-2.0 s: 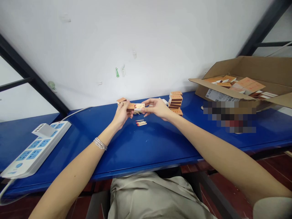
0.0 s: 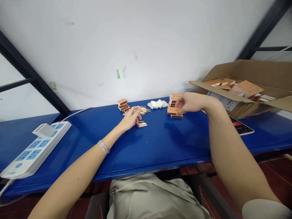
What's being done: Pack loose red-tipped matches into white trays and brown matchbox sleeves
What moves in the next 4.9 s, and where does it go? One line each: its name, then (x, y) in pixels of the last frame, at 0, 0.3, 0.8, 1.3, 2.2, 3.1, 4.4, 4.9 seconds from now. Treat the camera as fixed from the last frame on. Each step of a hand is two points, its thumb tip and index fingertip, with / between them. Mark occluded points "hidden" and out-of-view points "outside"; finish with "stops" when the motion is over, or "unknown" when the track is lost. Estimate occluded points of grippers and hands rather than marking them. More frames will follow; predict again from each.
left hand: (141, 107)/(142, 109) (141, 109)/(141, 110) (135, 114)/(134, 112) (135, 122)/(139, 122) (133, 121)/(138, 118) (134, 120)/(138, 119) (135, 122)/(139, 123) (131, 118)/(133, 115)
right hand: (176, 115)/(175, 110) (183, 118)/(183, 113) (160, 113)/(162, 111) (145, 114)/(144, 114) (146, 118)/(145, 118) (147, 114)/(146, 115) (148, 114)/(146, 115) (146, 119)/(145, 120)

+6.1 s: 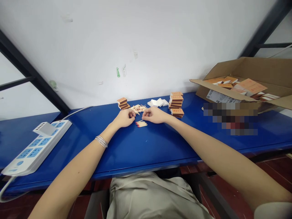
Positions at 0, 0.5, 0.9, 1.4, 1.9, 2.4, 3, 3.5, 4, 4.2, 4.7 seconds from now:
left hand: (133, 118)/(135, 117) (135, 119)/(139, 120) (131, 114)/(132, 112) (133, 113)/(133, 113) (135, 114)/(134, 111) (133, 117)/(132, 117) (130, 118)/(131, 120) (135, 118)/(136, 118) (130, 117)/(134, 115) (130, 117)/(134, 116) (132, 118)/(136, 119)
right hand: (144, 119)/(144, 119) (142, 113)/(141, 112) (144, 112)/(143, 113) (143, 114)/(142, 114) (141, 112)/(141, 113) (142, 118)/(142, 118) (144, 120)/(140, 121) (142, 116)/(140, 116) (142, 117)/(140, 119) (143, 119)/(142, 120) (145, 116)/(142, 116)

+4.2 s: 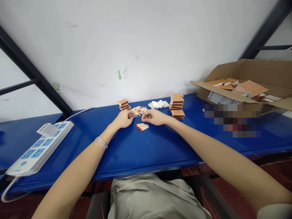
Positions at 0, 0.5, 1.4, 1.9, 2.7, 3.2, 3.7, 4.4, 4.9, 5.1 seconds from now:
left hand: (132, 119)/(135, 117) (133, 120)/(137, 120) (130, 118)/(130, 118) (131, 118)/(130, 120) (134, 123)/(136, 122) (134, 123)/(137, 123) (133, 119)/(132, 117) (135, 122)/(136, 122) (132, 118)/(133, 117) (131, 118)/(132, 117)
right hand: (144, 121)/(143, 122) (146, 117)/(144, 118) (145, 115)/(145, 117) (145, 118)/(145, 119) (145, 119)/(144, 119) (145, 115)/(144, 114) (146, 115)/(145, 115) (144, 118)/(143, 118) (140, 116)/(139, 117) (141, 116)/(140, 117)

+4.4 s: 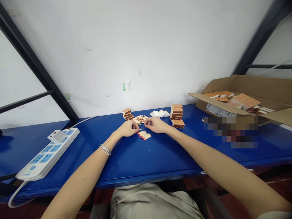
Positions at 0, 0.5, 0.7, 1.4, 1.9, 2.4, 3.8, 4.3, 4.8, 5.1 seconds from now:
left hand: (138, 130)/(139, 130) (135, 127)/(136, 125) (135, 126)/(135, 125) (137, 124)/(139, 125) (136, 124)/(138, 125) (137, 123)/(137, 124) (135, 126)/(134, 124) (132, 127)/(131, 125) (131, 125)/(132, 124) (134, 126)/(133, 126)

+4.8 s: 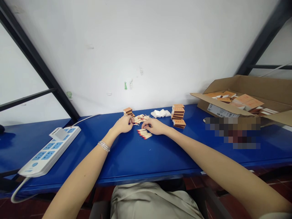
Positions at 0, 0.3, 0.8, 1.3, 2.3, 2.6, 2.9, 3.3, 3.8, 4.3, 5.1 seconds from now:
left hand: (132, 124)/(133, 123) (135, 125)/(134, 125) (136, 126)/(136, 127) (135, 124)/(134, 127) (135, 125)/(135, 128) (136, 125)/(135, 127) (137, 126)/(136, 127) (137, 128)/(137, 128) (137, 127)/(136, 127) (139, 129)/(139, 130) (147, 140)/(141, 130)
right hand: (145, 127)/(142, 130) (145, 127)/(141, 128) (144, 126)/(142, 126) (145, 127)/(143, 128) (144, 127)/(141, 129) (144, 128)/(139, 129) (144, 126)/(140, 125) (144, 127)/(140, 127) (146, 127)/(141, 129) (149, 132)/(145, 127) (155, 116)/(154, 112)

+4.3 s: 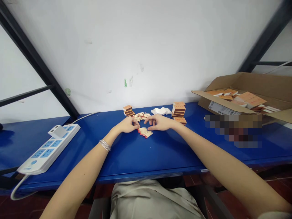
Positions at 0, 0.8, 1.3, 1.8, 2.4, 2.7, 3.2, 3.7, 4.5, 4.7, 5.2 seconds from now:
bunch of aligned red-tipped matches: (145, 132) (143, 131) (143, 131) (142, 130) (140, 130) (137, 128) (142, 129) (142, 128) stops
empty white matchbox tray: (158, 111) (158, 111) (157, 110) (157, 110) (158, 105) (146, 129) (146, 140) stops
left hand: (139, 127)/(139, 128) (147, 138)/(141, 128) (148, 138)/(141, 129) (144, 136)/(141, 128) (143, 135)/(140, 128) (141, 132)/(138, 127) (145, 134)/(142, 129) (145, 131)/(142, 129) (143, 129)/(138, 132) stops
right hand: (149, 130)/(145, 125) (155, 114)/(154, 110) (157, 113)/(159, 110) (157, 113)/(159, 109) (160, 107)/(160, 106) (147, 124)/(147, 126) (147, 131)/(147, 126) (144, 131)/(142, 128) (143, 129)/(143, 129) stops

